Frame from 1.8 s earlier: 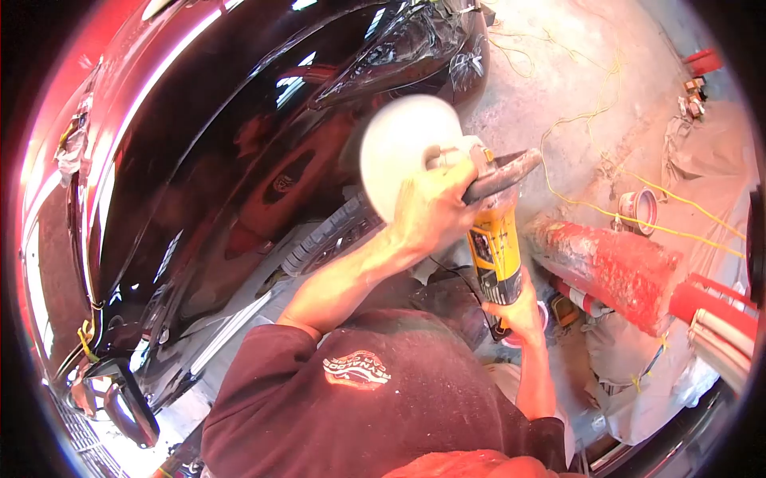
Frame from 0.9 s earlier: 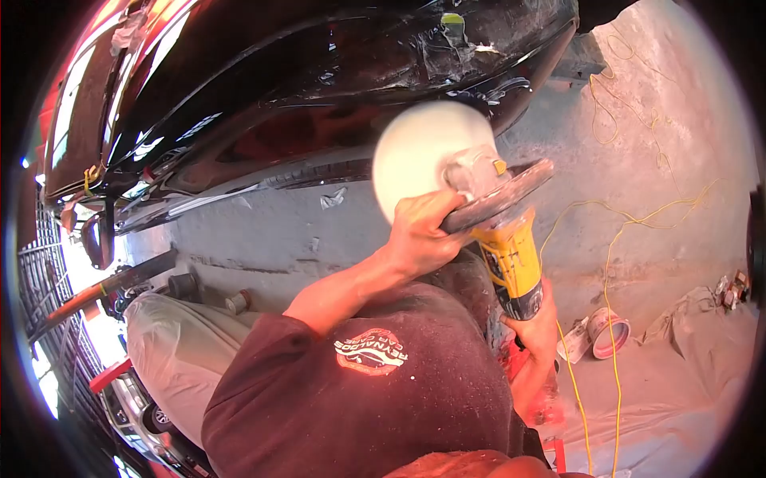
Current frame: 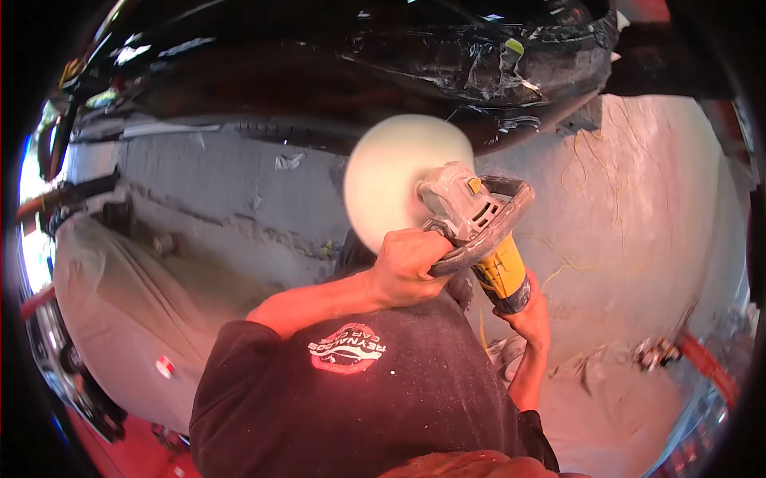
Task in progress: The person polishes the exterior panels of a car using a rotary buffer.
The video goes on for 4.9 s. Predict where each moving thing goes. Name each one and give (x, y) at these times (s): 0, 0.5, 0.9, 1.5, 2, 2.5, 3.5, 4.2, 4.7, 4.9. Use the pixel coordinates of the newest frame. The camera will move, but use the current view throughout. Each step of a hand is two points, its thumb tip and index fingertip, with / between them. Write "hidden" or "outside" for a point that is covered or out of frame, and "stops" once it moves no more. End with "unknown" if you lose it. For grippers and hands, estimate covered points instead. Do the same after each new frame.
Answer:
yellow rotary buffer with white pad: (469, 217) (445, 225) (329, 223) (382, 247) (513, 226) (533, 211) (439, 230) (485, 210) (440, 225) (500, 213)
left hand: (448, 265)/(441, 259) (425, 281)/(413, 279) (294, 279)/(277, 281) (343, 297)/(332, 299) (503, 264)/(498, 266) (525, 247)/(513, 246) (401, 283)/(385, 285) (469, 253)/(451, 251) (421, 270)/(393, 275) (482, 265)/(468, 258)
right hand: (494, 312)/(516, 266) (498, 316)/(516, 265) (418, 297)/(436, 236) (445, 311)/(466, 262) (539, 304)/(558, 257) (557, 302)/(575, 257) (508, 313)/(533, 261) (551, 335)/(571, 274) (523, 318)/(537, 256) (555, 325)/(574, 266)

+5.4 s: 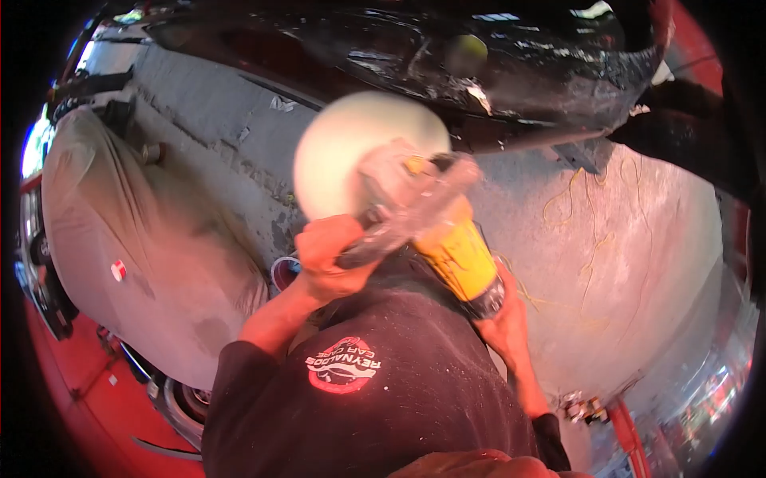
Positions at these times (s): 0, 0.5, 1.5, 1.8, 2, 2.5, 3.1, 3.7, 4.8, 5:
yellow rotary buffer with white pad: (424, 208) (506, 228) (399, 235) (480, 234) (496, 231) (382, 229) (433, 236) (407, 234) (367, 226) (422, 234)
left hand: (383, 245)/(364, 244) (495, 253)/(492, 251) (360, 261)/(364, 257) (472, 250)/(479, 243) (486, 245)/(492, 236) (340, 244)/(336, 233) (411, 244)/(415, 235) (387, 248)/(388, 241) (336, 232)/(338, 220) (419, 243)/(425, 231)
right hand: (471, 306)/(497, 260) (492, 317)/(522, 286) (373, 309)/(413, 287) (408, 300)/(443, 286) (426, 303)/(463, 290) (339, 308)/(384, 295) (360, 301)/(404, 298) (336, 289)/(374, 284) (286, 280)/(330, 281) (332, 279)/(372, 277)

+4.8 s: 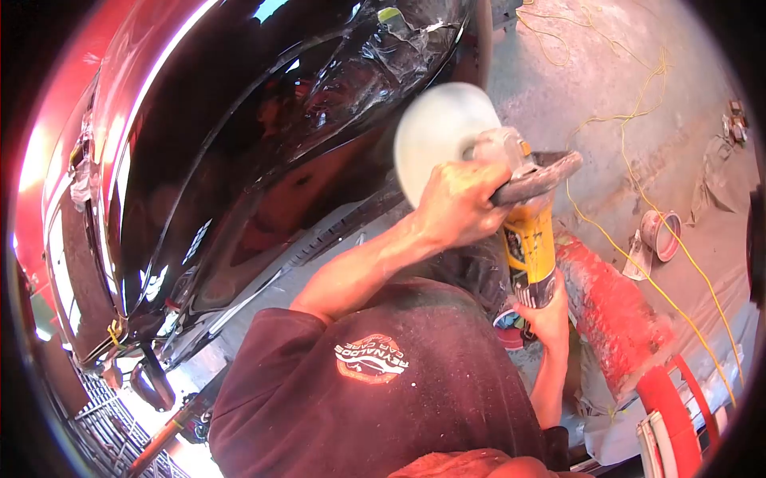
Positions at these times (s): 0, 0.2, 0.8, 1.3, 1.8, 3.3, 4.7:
yellow rotary buffer with white pad: (512, 184) (541, 137) (474, 246) (464, 246) (471, 217) (555, 88) (520, 173)
left hand: (505, 204)/(494, 191) (549, 131)/(539, 118) (464, 267)/(460, 259) (457, 281)/(462, 270) (477, 248)/(482, 244) (575, 68)/(568, 60) (532, 160)/(526, 151)
right hand: (516, 306)/(542, 264) (542, 260)/(560, 221) (462, 340)/(491, 309) (433, 327)/(462, 300) (441, 299)/(462, 274) (554, 179)/(552, 154) (527, 250)/(520, 232)

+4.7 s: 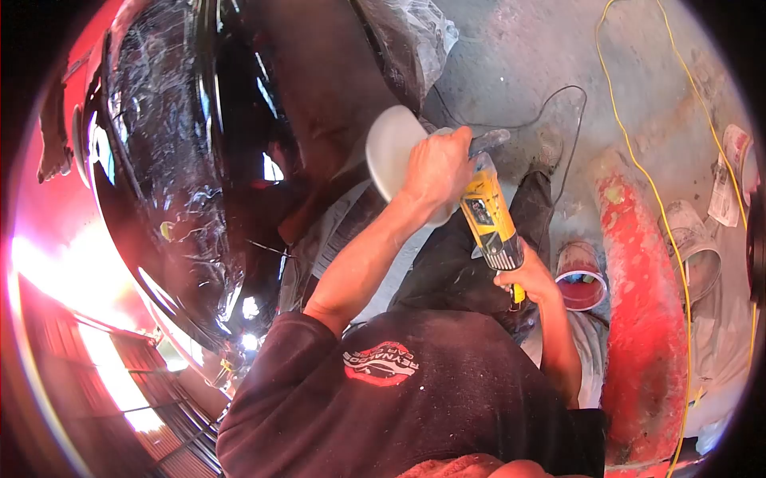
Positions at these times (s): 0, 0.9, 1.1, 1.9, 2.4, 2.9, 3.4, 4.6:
yellow rotary buffer with white pad: (469, 177) (462, 199) (444, 235) (455, 217) (460, 213) (452, 156) (428, 192) (334, 314)
left hand: (474, 159)/(460, 149) (473, 173)/(466, 165) (450, 213)/(446, 209) (466, 196)/(463, 192) (473, 191)/(468, 184) (455, 131)/(442, 124) (422, 210)/(404, 199) (303, 345)/(277, 335)
right hand: (498, 281)/(499, 247) (475, 280)/(477, 253) (461, 307)/(465, 276) (457, 286)/(457, 260) (464, 282)/(465, 256) (481, 249)/(484, 212) (480, 292)/(491, 248) (422, 365)/(437, 345)

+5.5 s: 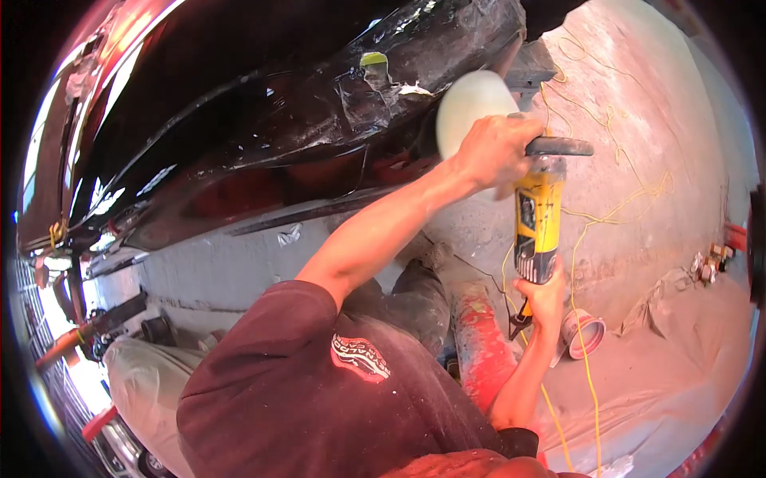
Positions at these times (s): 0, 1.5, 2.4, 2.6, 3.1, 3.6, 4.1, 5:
yellow rotary buffer with white pad: (531, 173) (583, 90) (580, 79) (588, 68) (595, 90) (590, 95) (578, 123) (573, 115)
left hand: (537, 156)/(529, 144) (587, 97)/(583, 83) (589, 91)/(588, 75) (595, 68)/(593, 55) (599, 67)/(595, 60) (599, 70)/(596, 65) (587, 97)/(584, 91) (597, 100)/(593, 92)
right hand: (517, 284)/(537, 260) (639, 170)/(629, 137) (643, 153)/(627, 118) (645, 144)/(631, 115) (628, 161)/(617, 140) (620, 163)/(605, 144) (607, 192)/(590, 172) (598, 201)/(588, 172)

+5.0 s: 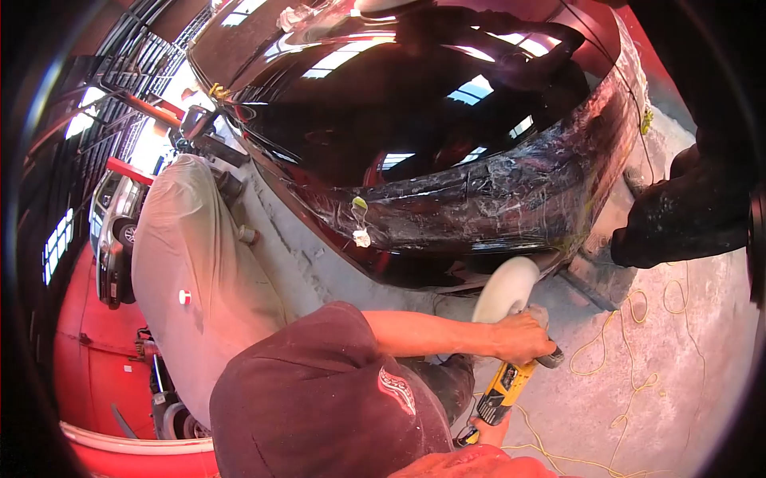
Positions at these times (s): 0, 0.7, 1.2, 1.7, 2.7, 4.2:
yellow rotary buffer with white pad: (515, 353) (505, 356) (492, 353) (494, 353) (490, 339) (221, 163)
left hand: (528, 359)/(532, 351) (515, 364)/(521, 354) (498, 365)/(505, 357) (493, 369)/(501, 360) (452, 362)/(449, 354) (206, 162)/(203, 162)
right hand: (471, 420)/(498, 400) (462, 421)/(487, 404) (449, 419)/(477, 403) (450, 418)/(478, 402) (443, 432)/(495, 402) (237, 254)/(254, 209)

